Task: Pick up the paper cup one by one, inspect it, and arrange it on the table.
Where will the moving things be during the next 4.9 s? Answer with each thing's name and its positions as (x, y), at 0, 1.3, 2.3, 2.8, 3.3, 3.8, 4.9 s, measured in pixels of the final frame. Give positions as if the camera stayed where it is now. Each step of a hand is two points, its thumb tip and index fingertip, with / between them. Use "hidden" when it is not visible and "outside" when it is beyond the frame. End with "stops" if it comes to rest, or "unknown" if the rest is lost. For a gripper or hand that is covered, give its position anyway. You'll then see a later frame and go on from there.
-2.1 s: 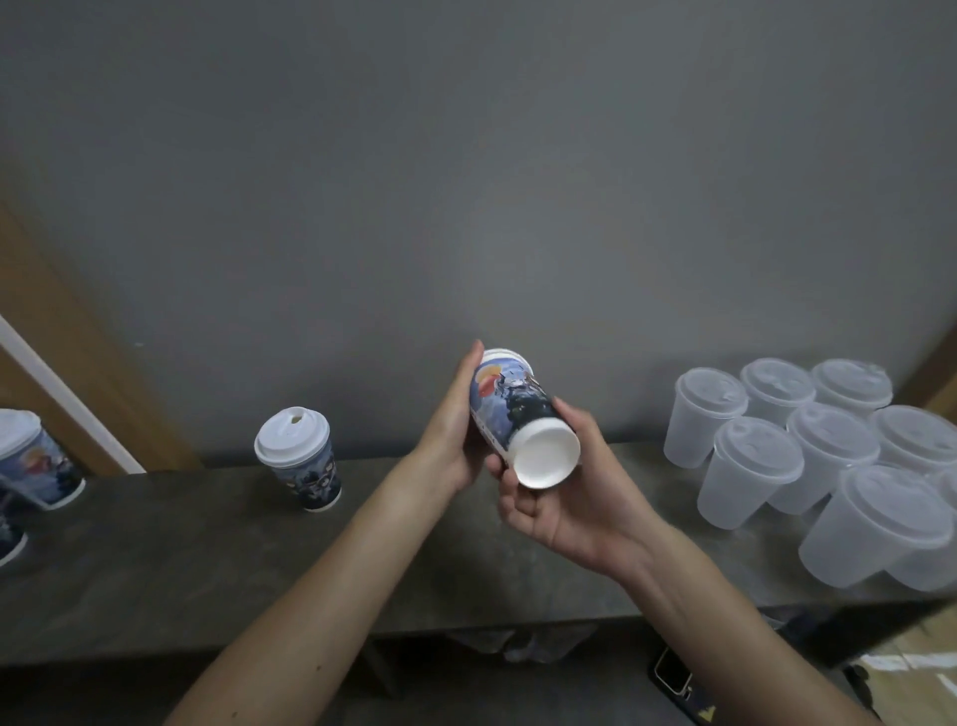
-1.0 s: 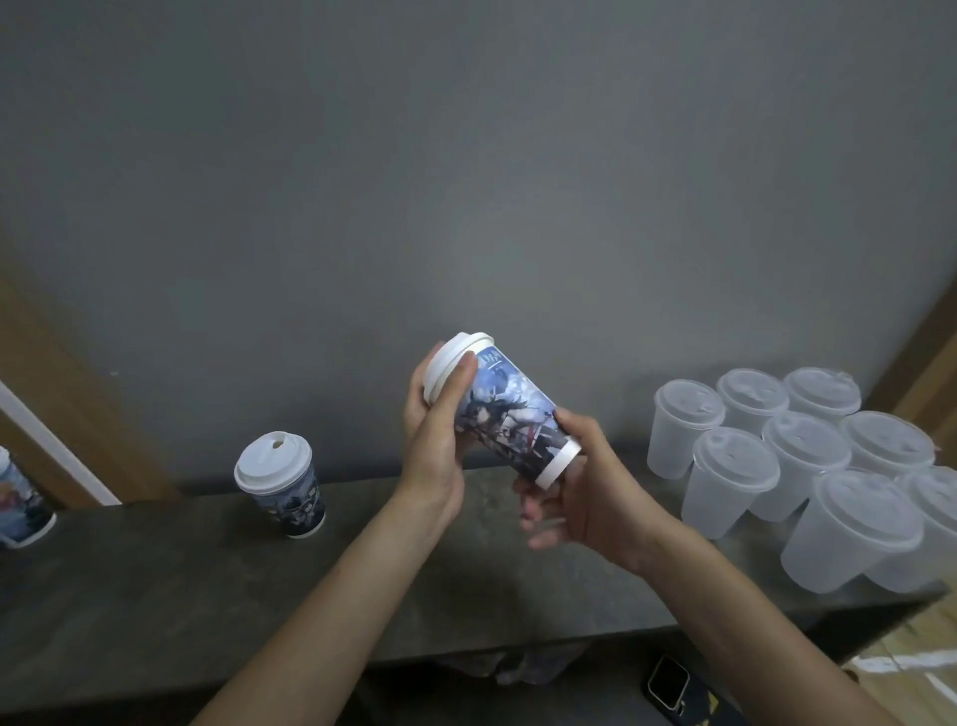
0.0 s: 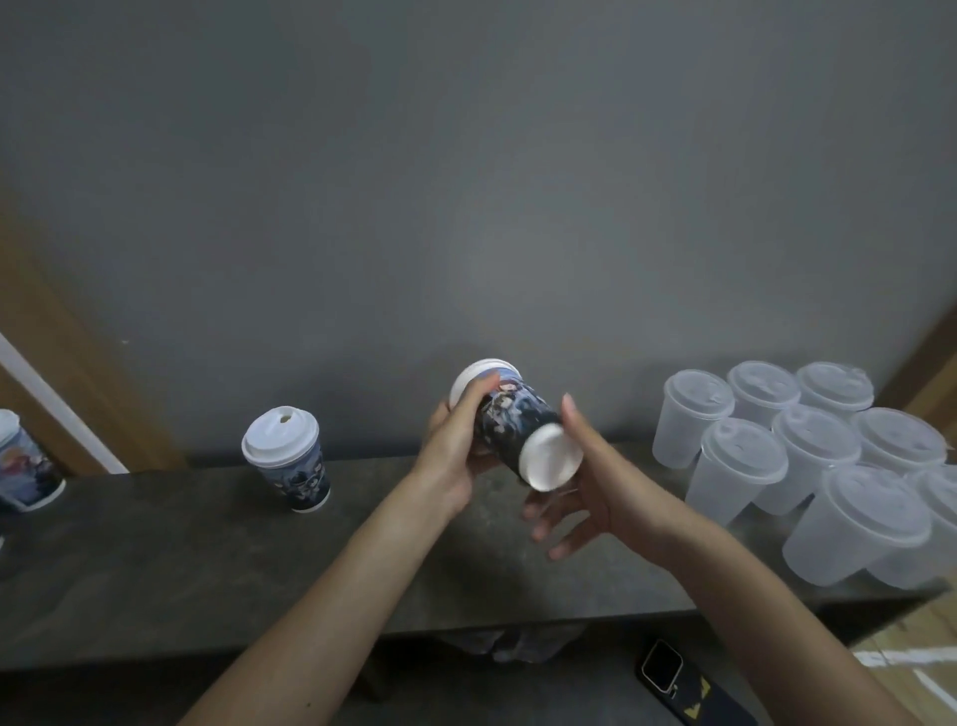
blue illustrated paper cup with white lid: (514, 422) (797, 531) (768, 530) stops
blue illustrated paper cup with white lid: (289, 458) (289, 458) (289, 458) (305, 456) (511, 506) stops
left hand: (507, 374)/(508, 385) (686, 467)/(733, 443) (537, 507)/(539, 484) (331, 448)/(293, 407) (533, 514)/(503, 450) (479, 470)/(501, 459) (492, 455)/(511, 474)
right hand: (551, 406)/(516, 490) (726, 571)/(801, 527) (555, 568)/(590, 527) (420, 546)/(435, 491) (483, 550)/(506, 488) (470, 550)/(512, 486) (479, 556)/(506, 497)

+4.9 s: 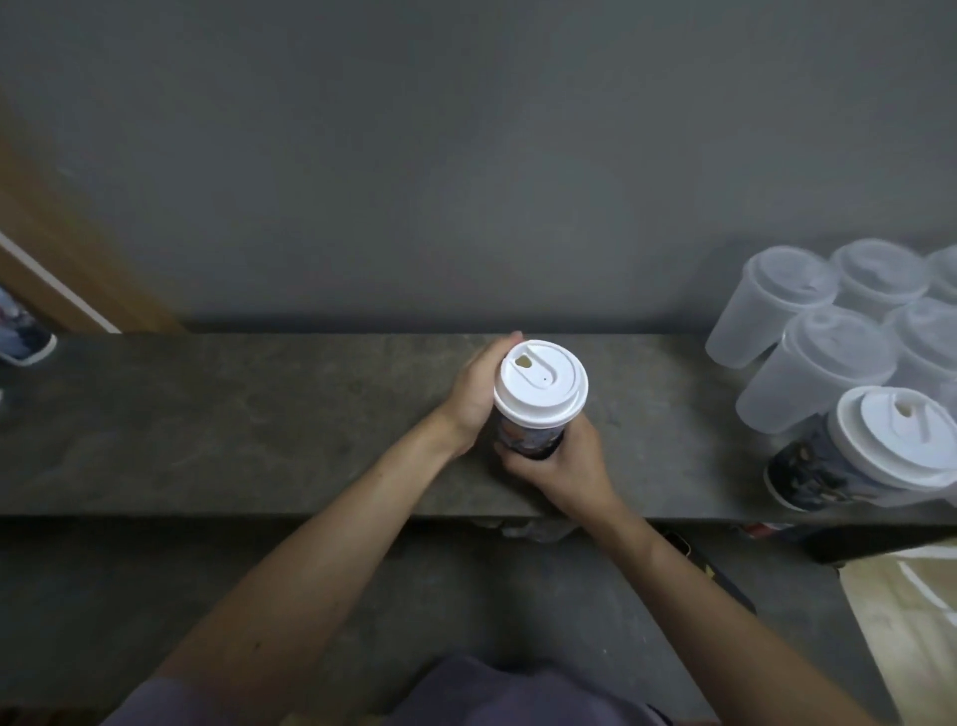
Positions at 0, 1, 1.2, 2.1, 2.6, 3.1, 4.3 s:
blue illustrated paper cup with white lid: (537, 398) (535, 397) (540, 394) (537, 399) (532, 400) (535, 402) (643, 91)
left hand: (520, 338)/(542, 362) (514, 343)/(545, 360) (524, 335)/(551, 358) (532, 337)/(557, 357) (533, 336)/(555, 360) (530, 339)/(550, 355) outside/(673, 54)
right hand: (496, 447)/(531, 386) (490, 440)/(534, 377) (493, 439)/(540, 378) (496, 444)/(535, 382) (491, 445)/(531, 376) (493, 446)/(535, 380) (752, 120)/(525, 182)

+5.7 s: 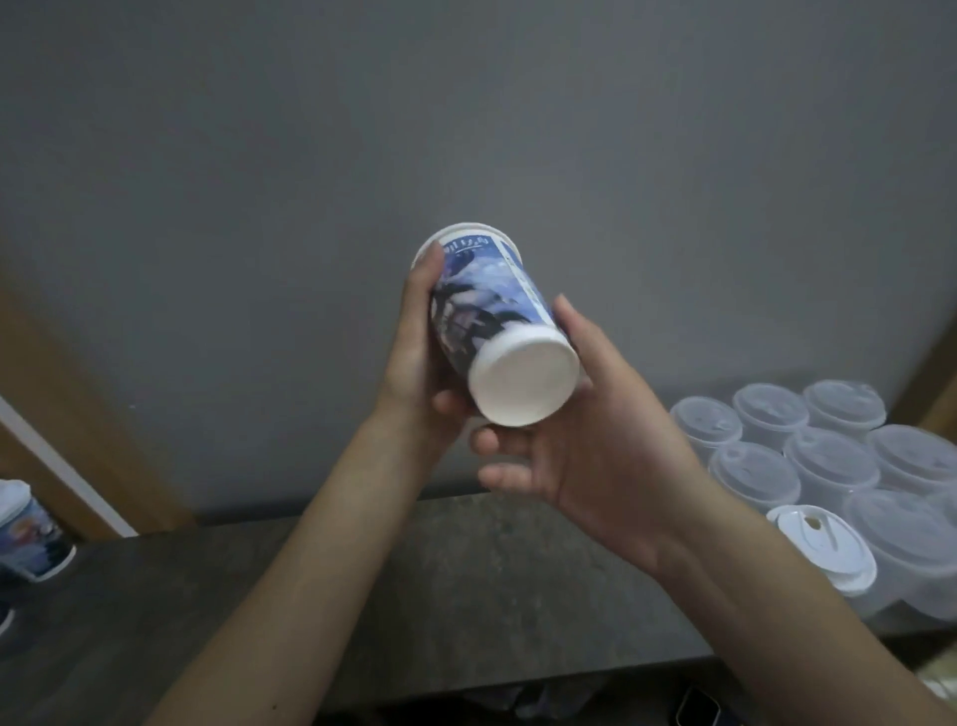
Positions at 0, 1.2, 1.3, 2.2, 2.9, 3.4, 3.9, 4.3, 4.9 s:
blue illustrated paper cup with white lid: (495, 320) (505, 315) (516, 308) (490, 335) (491, 318) (519, 313) (492, 360) (494, 386) (562, 460)
left hand: (462, 252)/(525, 289) (486, 252)/(480, 249) (474, 251)/(480, 240) (475, 267)/(478, 291) (474, 259)/(471, 259) (497, 278)/(483, 268) (429, 361)/(495, 348) (432, 392)/(494, 376) (611, 499)/(568, 467)
right hand: (539, 294)/(451, 353) (537, 327)/(481, 377) (559, 312)/(484, 371) (556, 312)/(494, 387) (525, 328)/(481, 383) (558, 324)/(537, 356) (462, 331)/(519, 291) (461, 366)/(518, 322) (567, 513)/(592, 473)

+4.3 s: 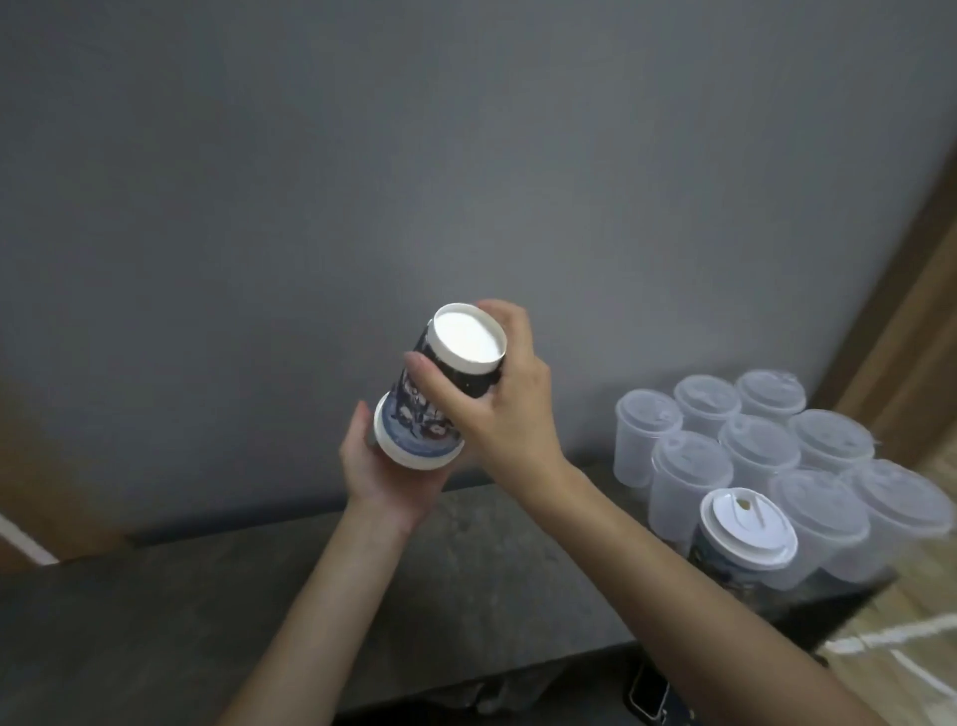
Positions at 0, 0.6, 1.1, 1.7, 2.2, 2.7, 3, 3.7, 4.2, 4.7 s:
blue illustrated paper cup with white lid: (441, 386) (515, 456) (578, 436) stops
blue illustrated paper cup with white lid: outside outside outside outside outside outside outside outside (393, 516) (414, 520)
blue illustrated paper cup with white lid: outside outside outside outside outside outside outside outside (270, 530) (267, 534)
left hand: (380, 394)/(443, 376) (562, 492)/(521, 463) (601, 474)/(561, 435) (583, 490)/(543, 454) (368, 582)/(358, 561) outside outside outside (290, 545)/(260, 503) (296, 547)/(259, 502)
right hand: (405, 367)/(463, 321) (520, 508)/(544, 468) (599, 524)/(614, 482) (594, 535)/(598, 494) (407, 554)/(404, 518) outside outside outside (362, 544)/(373, 467) (382, 554)/(418, 461)

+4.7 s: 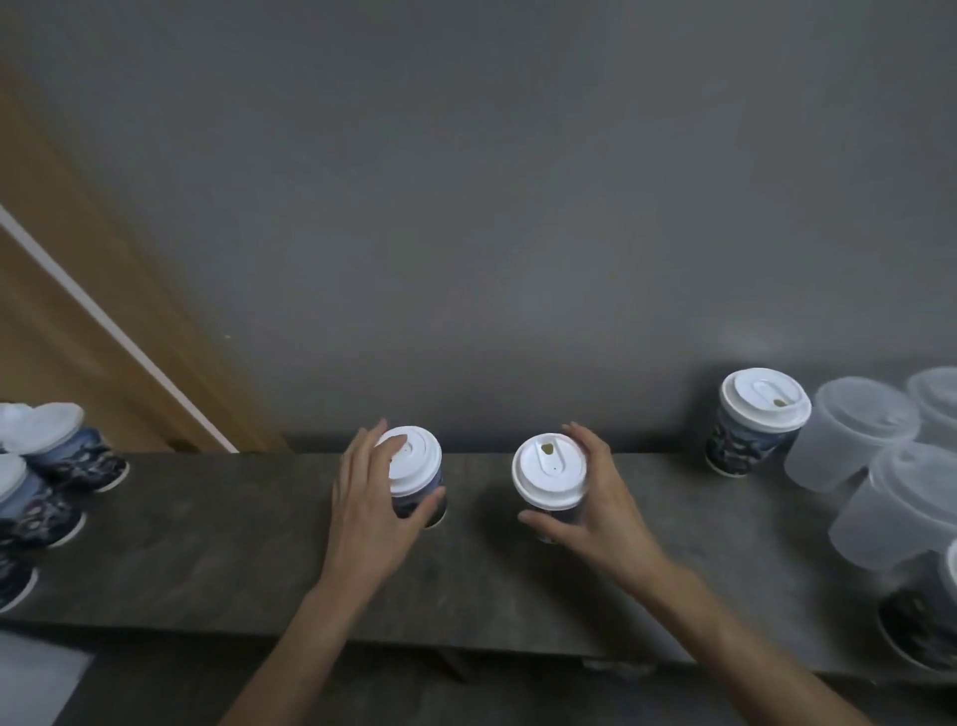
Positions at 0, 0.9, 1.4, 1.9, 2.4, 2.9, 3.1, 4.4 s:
blue illustrated paper cup with white lid: (550, 484) (573, 493) (541, 497) (591, 476) (612, 431) (597, 410) (613, 391) (624, 363)
blue illustrated paper cup with white lid: (411, 475) (424, 458) stops
left hand: (437, 493)/(405, 443) (610, 481)/(581, 441) (556, 463)/(542, 433) (580, 376)/(586, 352) (590, 341)/(592, 313) (607, 317)/(602, 325) (628, 294)/(640, 314) (600, 278)/(638, 290)
right hand: (522, 519)/(566, 428) (535, 533)/(559, 483) (543, 542)/(562, 488) (664, 496)/(606, 455) (676, 402)/(576, 426) (613, 448)/(586, 435) (635, 431)/(587, 431) (666, 388)/(629, 385)

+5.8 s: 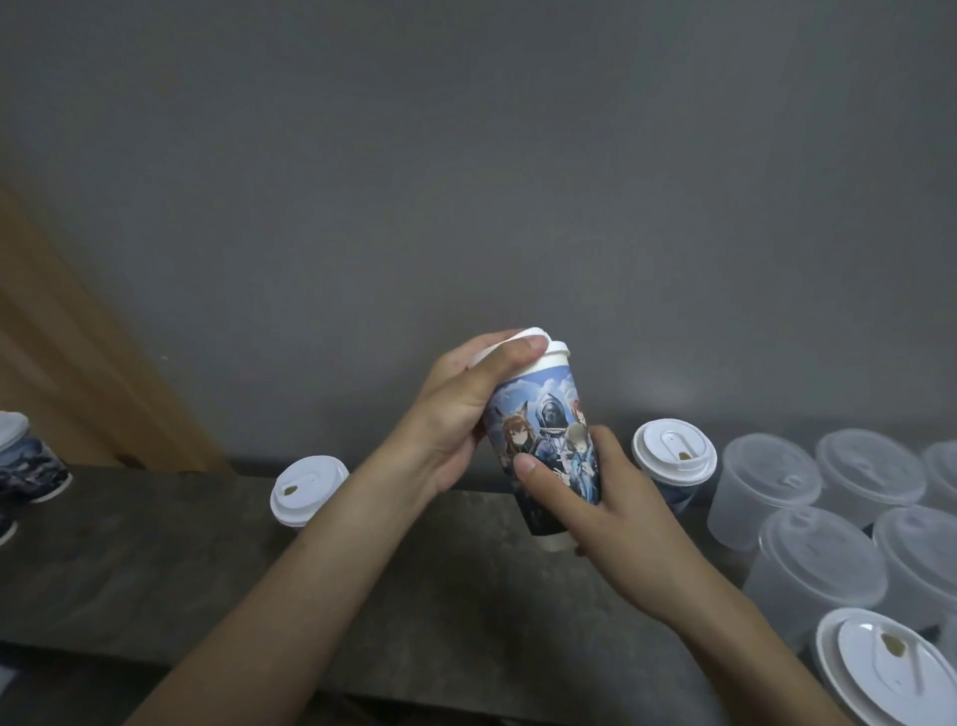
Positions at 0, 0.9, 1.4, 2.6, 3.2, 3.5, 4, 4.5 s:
blue illustrated paper cup with white lid: (538, 437) (509, 413) (517, 398) (511, 410) (513, 529) (521, 547) stops
left hand: (549, 348)/(544, 348) (510, 312)/(523, 326) (502, 296)/(539, 325) (479, 301)/(522, 319) (523, 524)/(503, 476) (473, 517)/(498, 492) (478, 513)/(511, 503) (487, 499)/(523, 509)
right hand: (520, 460)/(546, 448) (509, 417)/(497, 446) (537, 408)/(489, 439) (527, 424)/(473, 448) (491, 587)/(522, 518) (483, 598)/(527, 522) (475, 612)/(539, 524) (483, 603)/(524, 535)

